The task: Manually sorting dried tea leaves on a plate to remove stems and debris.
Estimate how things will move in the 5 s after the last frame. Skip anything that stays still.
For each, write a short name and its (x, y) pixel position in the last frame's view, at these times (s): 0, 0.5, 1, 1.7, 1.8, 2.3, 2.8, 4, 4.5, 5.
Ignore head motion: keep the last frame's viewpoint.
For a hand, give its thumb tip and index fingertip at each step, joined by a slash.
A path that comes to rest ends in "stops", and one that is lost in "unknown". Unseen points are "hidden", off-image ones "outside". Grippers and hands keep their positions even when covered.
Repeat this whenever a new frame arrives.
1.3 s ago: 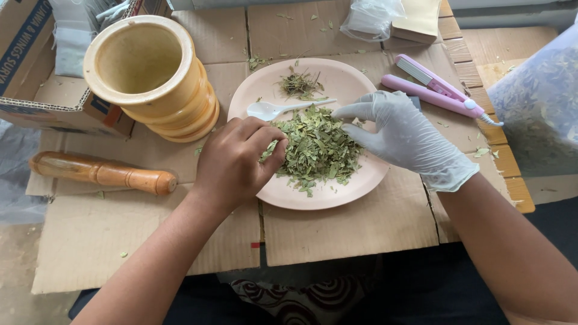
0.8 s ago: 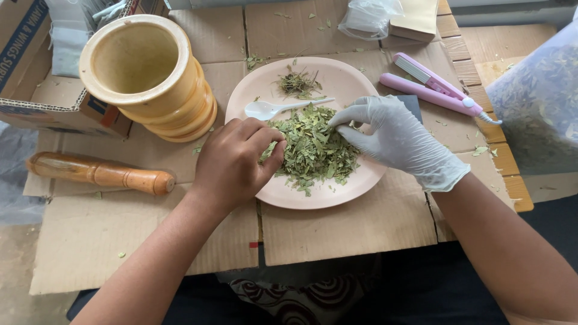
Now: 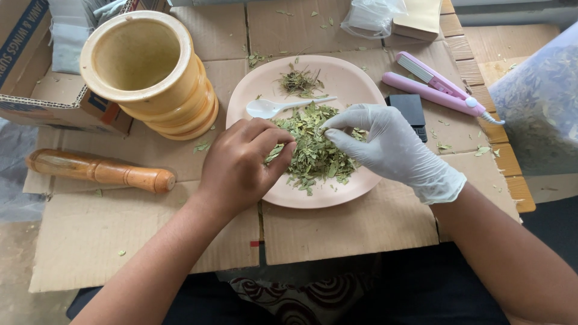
small dried tea stem: (322, 131) (310, 150) (309, 145) (309, 138) (310, 138) (308, 139) (305, 138) (305, 140) (299, 85) hidden
left hand: (291, 144)/(292, 140) (308, 161)/(307, 160) (301, 152)/(297, 149) (306, 153)/(302, 149) (308, 151)/(303, 146) (308, 150)/(302, 145) (304, 149)/(297, 145) (303, 146)/(301, 140) (293, 146)/(298, 137) (277, 163)/(277, 130)
right hand: (327, 136)/(317, 132) (316, 157)/(308, 156) (318, 150)/(311, 150) (314, 140)/(307, 131) (313, 140)/(306, 131) (313, 139)/(307, 132) (309, 144)/(303, 138) (307, 140)/(304, 135) (307, 87)/(300, 86) (331, 104)/(318, 100)

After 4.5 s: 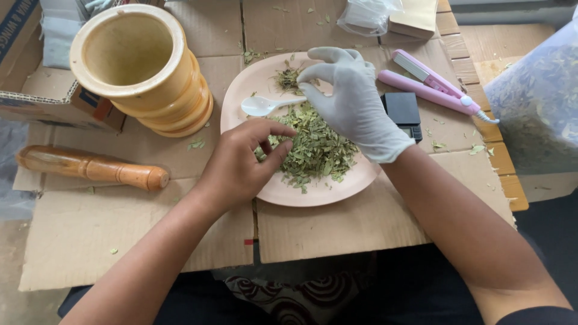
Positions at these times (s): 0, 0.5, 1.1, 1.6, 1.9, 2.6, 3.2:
left hand: (290, 145)/(295, 135) (274, 162)/(274, 129) (292, 178)/(281, 130) (267, 187)/(252, 136) (281, 171)/(275, 138) (271, 165)/(272, 144) (273, 161)/(270, 155)
right hand: (305, 86)/(298, 85) (329, 103)/(315, 99) (308, 139)/(296, 118) (337, 173)/(318, 119) (329, 168)/(312, 126) (334, 139)/(320, 128) (329, 133)/(324, 131)

